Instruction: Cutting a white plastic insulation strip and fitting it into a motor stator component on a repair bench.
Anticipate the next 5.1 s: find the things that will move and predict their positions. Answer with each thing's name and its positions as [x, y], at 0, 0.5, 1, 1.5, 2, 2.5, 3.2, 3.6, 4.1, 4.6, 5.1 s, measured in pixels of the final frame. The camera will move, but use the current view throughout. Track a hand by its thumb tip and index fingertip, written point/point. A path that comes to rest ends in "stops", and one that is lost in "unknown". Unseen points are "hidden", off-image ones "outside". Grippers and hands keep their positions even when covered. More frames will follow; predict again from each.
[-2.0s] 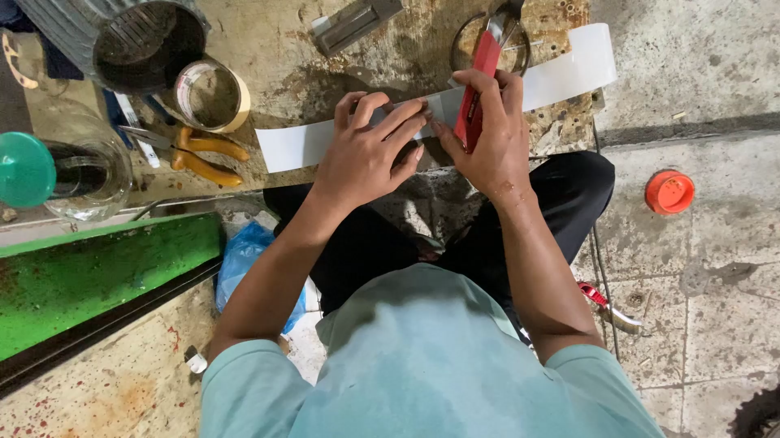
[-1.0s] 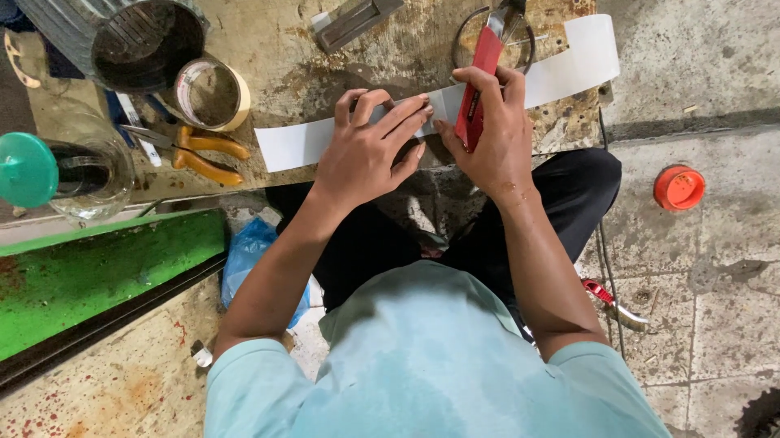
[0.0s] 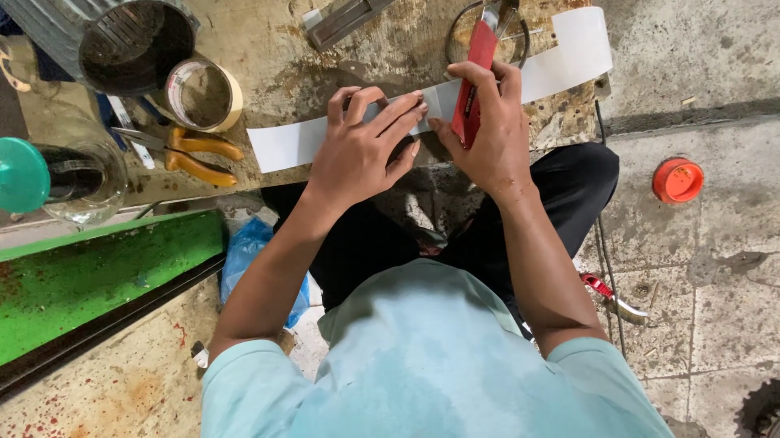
long white plastic insulation strip: [439, 102] [440, 103] [439, 104] [440, 101] [438, 102] [441, 104] [449, 103] [444, 104] [420, 116] [428, 115] [434, 108]
red utility knife: [475, 73] [481, 74] [480, 73] [480, 72] [475, 77] [486, 135] [452, 152] [465, 190] [454, 74] [469, 51] [474, 44]
small translucent plastic piece: [425, 101] [421, 106] [426, 103] [427, 101] [425, 103] hidden hidden hidden [404, 114] [411, 110] [417, 98]
left hand: [415, 136]/[422, 104] [415, 138]/[423, 105] [416, 138]/[423, 105] [417, 137]/[422, 101] [424, 132]/[421, 112] [422, 116]/[418, 100] [402, 113]/[417, 98] [424, 115]/[423, 103] [397, 131]/[403, 108] [407, 149]/[413, 123] [423, 172]/[423, 113]
right hand: [437, 120]/[457, 67] [439, 122]/[459, 68] [436, 119]/[459, 68] [435, 120]/[459, 67] [442, 128]/[453, 70] [480, 146]/[491, 102] [449, 162]/[451, 117] [459, 203]/[466, 155] [413, 123]/[437, 68] [423, 109]/[450, 42] [430, 89]/[458, 30]

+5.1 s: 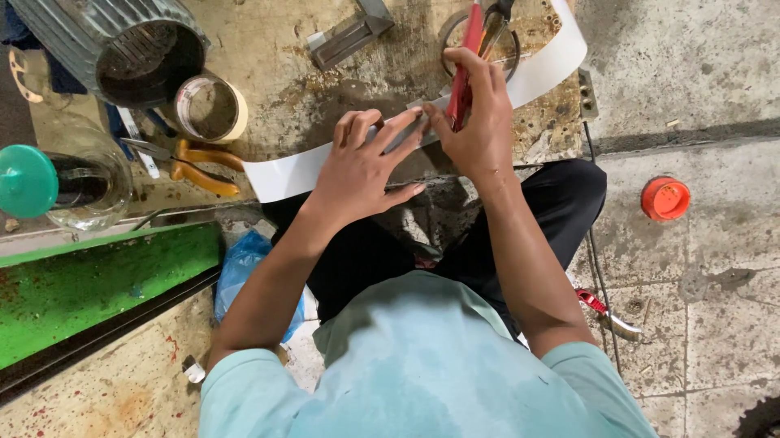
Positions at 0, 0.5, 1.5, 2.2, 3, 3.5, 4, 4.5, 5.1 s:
red utility knife: [466, 64] [461, 68] [454, 76] [453, 77] [454, 77] [455, 77] [455, 77] [453, 78] [495, 103]
left hand: [420, 183]/[419, 127] [426, 178]/[423, 103] [425, 168]/[419, 113] [418, 153]/[411, 120] [412, 152]/[414, 130] [411, 152]/[415, 131] [412, 151]/[415, 130] [418, 135]/[411, 126] [417, 127]/[411, 122]
right hand: [425, 105]/[450, 51] [438, 113]/[444, 59] [427, 123]/[439, 69] [432, 127]/[436, 71] [431, 128]/[438, 70] [430, 126]/[439, 66] [432, 128]/[440, 67] [428, 129]/[438, 70] [493, 105]/[480, 92]

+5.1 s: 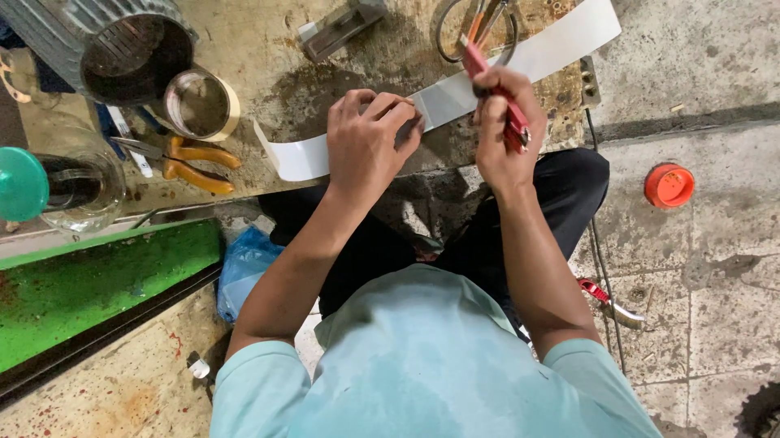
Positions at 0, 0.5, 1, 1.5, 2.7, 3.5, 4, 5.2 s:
red utility knife: [495, 95] [476, 141] [451, 146] [446, 154] [463, 75] [473, 71] [471, 75] [482, 71]
left hand: [415, 121]/[408, 116] [419, 122]/[406, 122] [420, 121]/[407, 122] [414, 132]/[408, 113] [400, 124]/[417, 100] [409, 144]/[435, 112] [409, 130]/[427, 109] [401, 130]/[426, 101]
right hand: [493, 97]/[479, 84] [502, 143]/[486, 101] [443, 149]/[443, 119] [441, 163]/[442, 127] [428, 110]/[451, 64] [442, 113]/[459, 59] [437, 117]/[457, 64] [443, 108]/[472, 57]

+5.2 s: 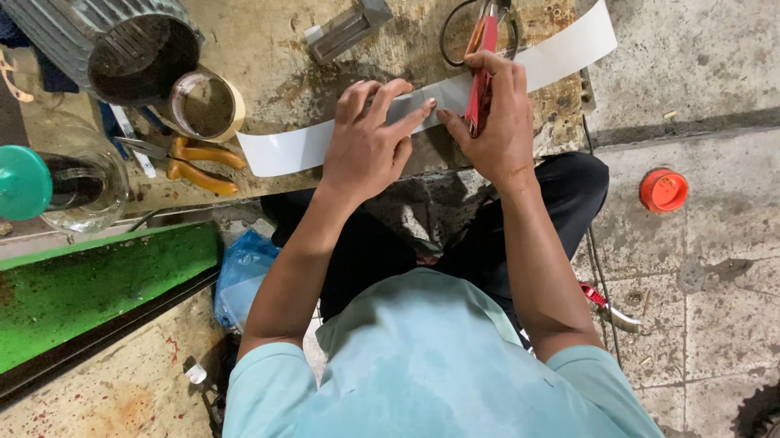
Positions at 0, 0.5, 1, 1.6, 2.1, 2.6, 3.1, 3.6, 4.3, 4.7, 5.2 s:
red utility knife: [481, 73] [475, 78] [473, 78] [473, 76] [473, 79] [473, 87] [469, 88] [478, 119] [453, 147] [454, 145] [462, 175]
left hand: [402, 132]/[427, 103] [397, 140]/[423, 111] [396, 140]/[420, 112] [397, 141]/[422, 112] [398, 142]/[422, 115] [398, 149]/[422, 123] [418, 126]/[416, 123] [425, 127]/[416, 122] stops
right hand: [443, 110]/[472, 59] [438, 118]/[463, 68] [435, 119]/[461, 68] [431, 113]/[462, 67] [438, 120]/[462, 69] [430, 130]/[460, 72] [431, 134]/[454, 76] [476, 128]/[480, 85] [447, 153]/[445, 119] [447, 152]/[445, 119] [454, 185]/[455, 143]

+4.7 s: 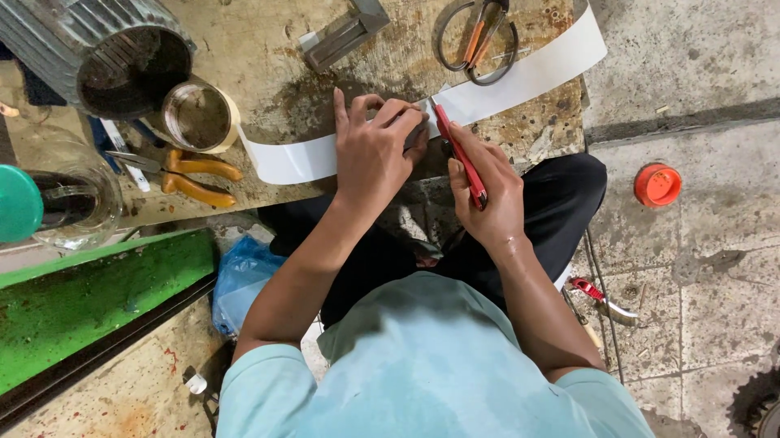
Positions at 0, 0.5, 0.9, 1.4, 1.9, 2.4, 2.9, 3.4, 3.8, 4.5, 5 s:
long white plastic insulation strip: [428, 116] [435, 114] [436, 117] [426, 121] [423, 122] [417, 128] [419, 119] stops
red utility knife: [459, 153] [468, 184] [485, 165] [456, 92] [457, 89] [482, 70] stops
left hand: [423, 129]/[419, 120] [426, 131]/[421, 123] [424, 134]/[424, 124] [405, 134]/[417, 109] [394, 135]/[423, 98] [400, 149]/[422, 137] [412, 144]/[423, 85] [413, 142]/[433, 106] [414, 137]/[436, 105] [416, 135]/[429, 105] [416, 135]/[427, 102]
right hand: [453, 161]/[449, 127] [460, 194]/[461, 152] [461, 189]/[465, 148] [416, 146]/[436, 92] [417, 139]/[437, 83] [432, 112]/[463, 70] [440, 116]/[467, 66] [437, 126]/[464, 72] [449, 126]/[466, 73] [444, 128]/[466, 76] [443, 128]/[466, 78]

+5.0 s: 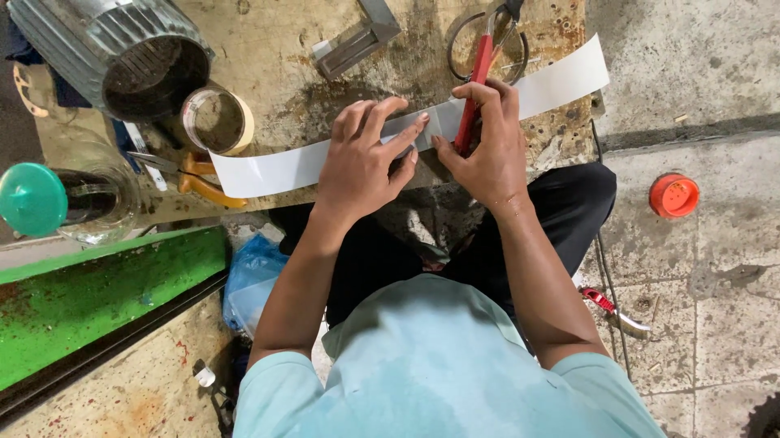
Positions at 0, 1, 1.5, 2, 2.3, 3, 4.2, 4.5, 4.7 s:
red utility knife: [474, 89] [474, 89] [473, 88] [470, 89] [483, 81] [484, 143] [466, 199] [501, 138] [483, 106]
left hand: [411, 148]/[422, 116] [410, 151]/[422, 127] [408, 149]/[421, 126] [421, 128]/[416, 128] [419, 129]/[414, 121] [428, 133]/[415, 117] stops
right hand: [438, 142]/[460, 93] [438, 142]/[459, 91] [437, 141]/[459, 92] [435, 141]/[455, 92] [448, 130]/[472, 81] [469, 143]/[486, 106] [456, 197]/[461, 164] [486, 161]/[486, 115] [462, 120]/[467, 95]

